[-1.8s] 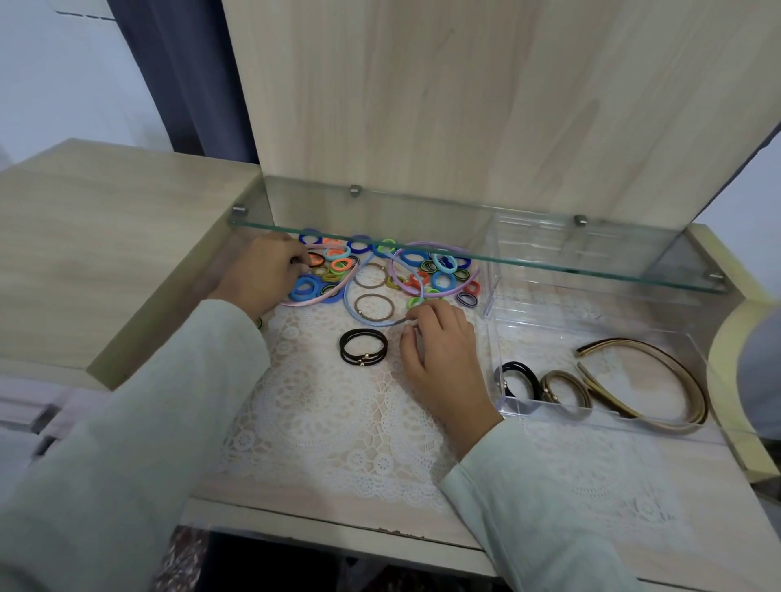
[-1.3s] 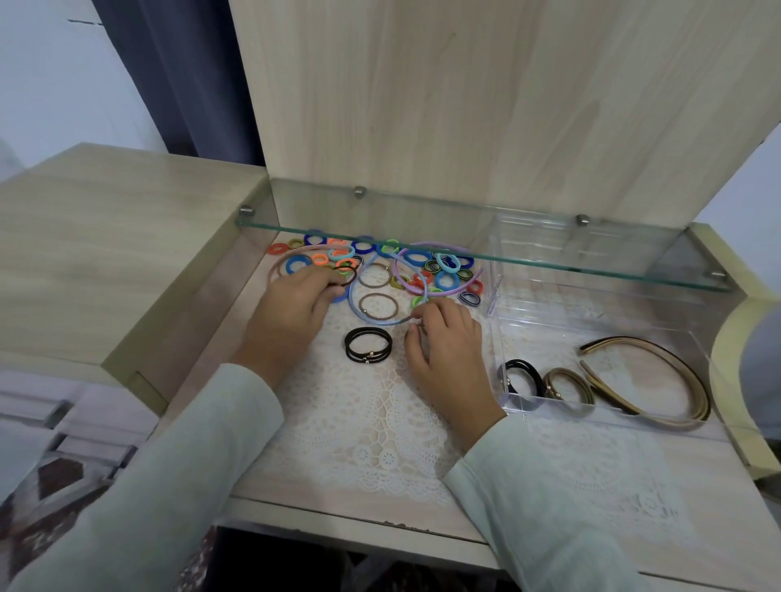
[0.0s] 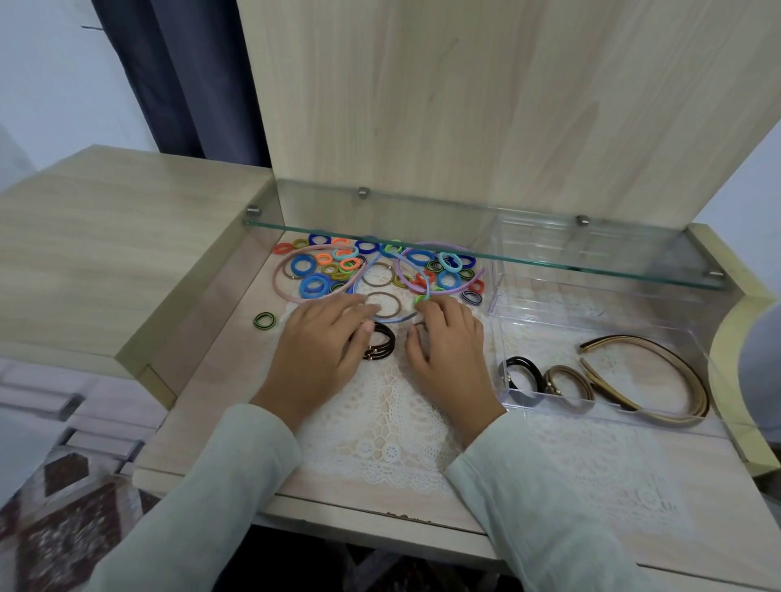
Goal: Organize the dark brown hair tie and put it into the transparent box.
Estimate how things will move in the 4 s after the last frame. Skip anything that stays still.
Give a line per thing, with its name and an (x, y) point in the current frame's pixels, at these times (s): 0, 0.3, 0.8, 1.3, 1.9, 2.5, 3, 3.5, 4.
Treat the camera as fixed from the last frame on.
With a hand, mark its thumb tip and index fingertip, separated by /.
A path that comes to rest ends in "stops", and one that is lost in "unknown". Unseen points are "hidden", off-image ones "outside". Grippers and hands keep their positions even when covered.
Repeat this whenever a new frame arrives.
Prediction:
bunch of dark brown hair ties: (377, 342) (377, 342) (377, 342) (371, 342) (394, 302) (399, 299) (396, 301) stops
left hand: (365, 320)/(373, 304) (343, 314)/(328, 284) (341, 318)/(330, 281) (343, 316)/(330, 282) (348, 329)/(357, 326) (379, 293)/(401, 287) (385, 288)/(401, 282) stops
right hand: (414, 329)/(418, 309) (393, 359)/(385, 309) (390, 358)/(384, 343) (392, 362)/(388, 349) (402, 311)/(406, 309) (395, 313)/(396, 309) (393, 314)/(393, 312) (394, 310)/(392, 312) (398, 307)/(392, 305)

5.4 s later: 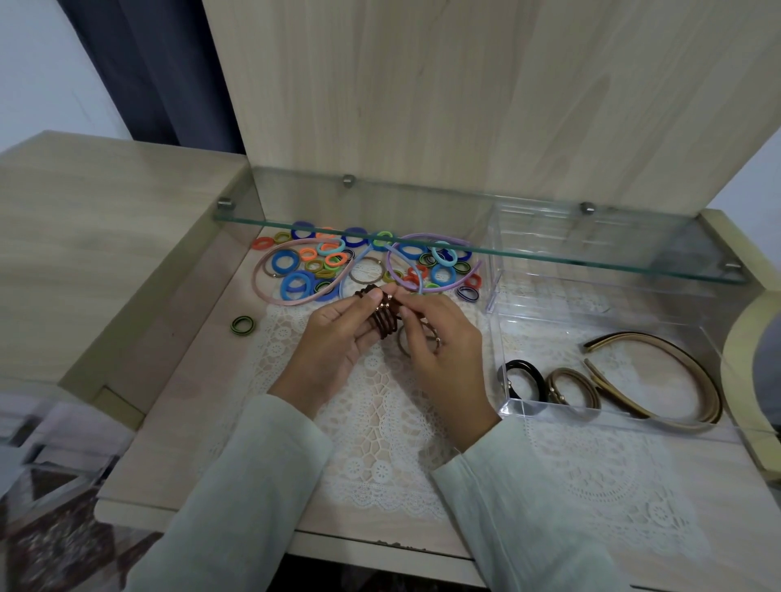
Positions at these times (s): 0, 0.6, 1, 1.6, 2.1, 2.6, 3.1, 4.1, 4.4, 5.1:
bunch of dark brown hair ties: (383, 311) (377, 311) (383, 311) (377, 316) (381, 302) (396, 317) (455, 309) (528, 331) (527, 333) (522, 340)
left hand: (378, 293)/(395, 287) (369, 290)/(390, 281) (376, 289)/(394, 286) (336, 278)/(410, 307) (346, 257)/(397, 286) (387, 309)/(379, 310) (455, 284)/(438, 293) (521, 320)/(497, 328) (531, 312)/(510, 310) (499, 321)/(505, 318)
right hand: (408, 309)/(399, 293) (397, 317)/(391, 302) (380, 328)/(386, 308) (365, 337)/(369, 319) (378, 330)/(382, 308) (404, 340)/(406, 325) (481, 325)/(476, 318) (553, 356)/(536, 351) (547, 339)/(522, 334) (541, 345)/(517, 342)

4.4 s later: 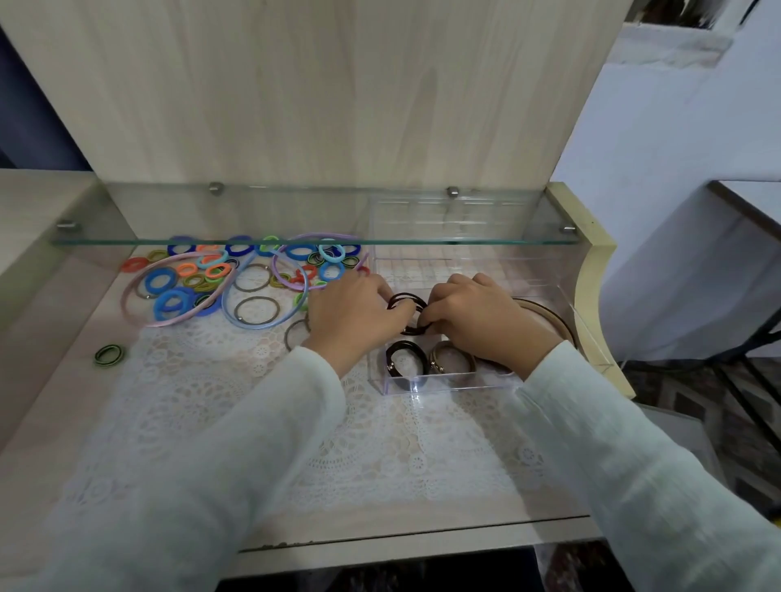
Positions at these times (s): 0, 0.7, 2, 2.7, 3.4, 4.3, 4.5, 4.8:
left hand: (406, 293)/(392, 295) (374, 306)/(385, 303) (371, 316)/(384, 305) (391, 334)/(392, 327) (393, 333)/(395, 323) (366, 313)/(376, 300) (357, 310)/(367, 296) (356, 310)/(366, 295)
right hand: (426, 316)/(407, 316) (421, 323)/(402, 324) (411, 311)/(404, 300) (417, 314)/(415, 309) (406, 309)/(415, 310) (438, 303)/(433, 304) (433, 302)/(429, 305) (436, 294)/(424, 299)

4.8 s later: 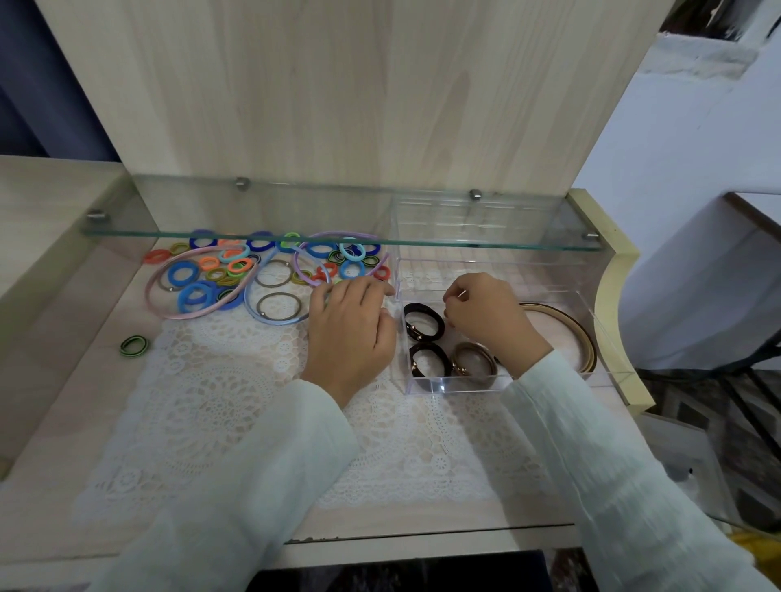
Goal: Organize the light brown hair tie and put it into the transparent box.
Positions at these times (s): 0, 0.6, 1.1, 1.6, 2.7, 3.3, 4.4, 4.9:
light brown hair tie: (279, 306) (279, 306) (279, 306) (279, 306) (280, 307) (288, 298) (277, 328) (272, 350)
left hand: (380, 310)/(389, 295) (379, 312)/(389, 295) (390, 317)/(397, 299) (357, 325)/(363, 295) (252, 287)/(267, 292) (267, 293)/(274, 293) (261, 347)/(262, 344) (256, 369)/(257, 365)
right hand: (458, 296)/(445, 301) (483, 302)/(454, 305) (457, 322)/(430, 295) (446, 305)/(436, 291) (353, 345)/(337, 324) (356, 346)/(337, 326) (341, 334)/(331, 325) (332, 335)/(327, 324)

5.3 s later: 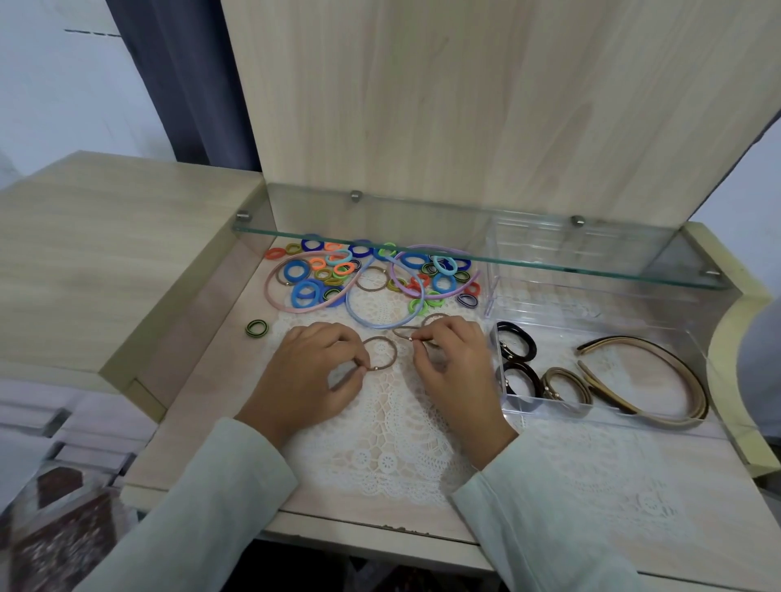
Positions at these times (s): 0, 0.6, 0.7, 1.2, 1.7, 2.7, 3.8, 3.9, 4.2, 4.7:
light brown hair tie: (411, 332) (381, 339) (376, 342) (375, 349) (376, 352) (376, 352) hidden hidden hidden hidden
light brown hair tie: (437, 322) (437, 322) (437, 322) (437, 322) (437, 324) (418, 338) (370, 351) (370, 350) (372, 351) hidden
left hand: (361, 370)/(365, 367) (351, 355)/(357, 338) (351, 356)/(355, 333) (338, 354)/(361, 334) (351, 356)/(365, 338) (340, 348)/(332, 307) (311, 314)/(311, 283) (295, 290)/(296, 270) (275, 279)/(281, 275) (286, 274)/(284, 273)
right hand: (419, 343)/(418, 335) (393, 349)/(390, 344) (389, 354)/(386, 351) (387, 361)/(382, 357) (433, 348)/(419, 331) (438, 354)/(433, 347) (379, 364)/(378, 355) (384, 352)/(383, 340) (412, 320)/(422, 301) (421, 319)/(429, 307)

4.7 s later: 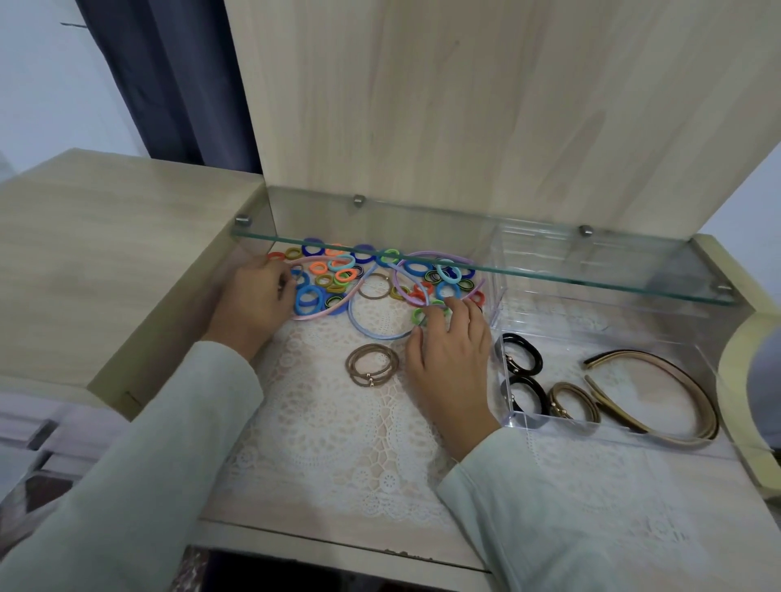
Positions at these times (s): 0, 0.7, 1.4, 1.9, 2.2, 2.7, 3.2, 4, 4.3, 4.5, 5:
light brown hair tie: (289, 278) (373, 351) (373, 360) hidden hidden hidden hidden hidden hidden hidden hidden
light brown hair tie: (375, 287) (375, 287) (375, 287) (375, 287) (370, 296) (369, 310) (374, 309) (368, 357) (368, 357) (372, 359) (376, 356)
left hand: (286, 280)/(284, 279) (363, 360)/(363, 359) (359, 347)/(363, 330) (339, 335)/(329, 297) (340, 335)/(329, 298) (331, 340)/(327, 300) (326, 343)/(324, 299) (324, 347)/(323, 302) (323, 349)/(324, 304) (324, 350)/(325, 304) (332, 350)/(323, 294)
right hand: (424, 329)/(433, 317) (423, 331)/(435, 318) (419, 322)/(429, 298) (396, 309)/(393, 298) (384, 301)/(386, 300) (398, 296)/(385, 292) (387, 318)/(385, 314) (390, 369)/(377, 345) (393, 377)/(377, 358) (395, 387)/(386, 373) (391, 376)/(391, 368)

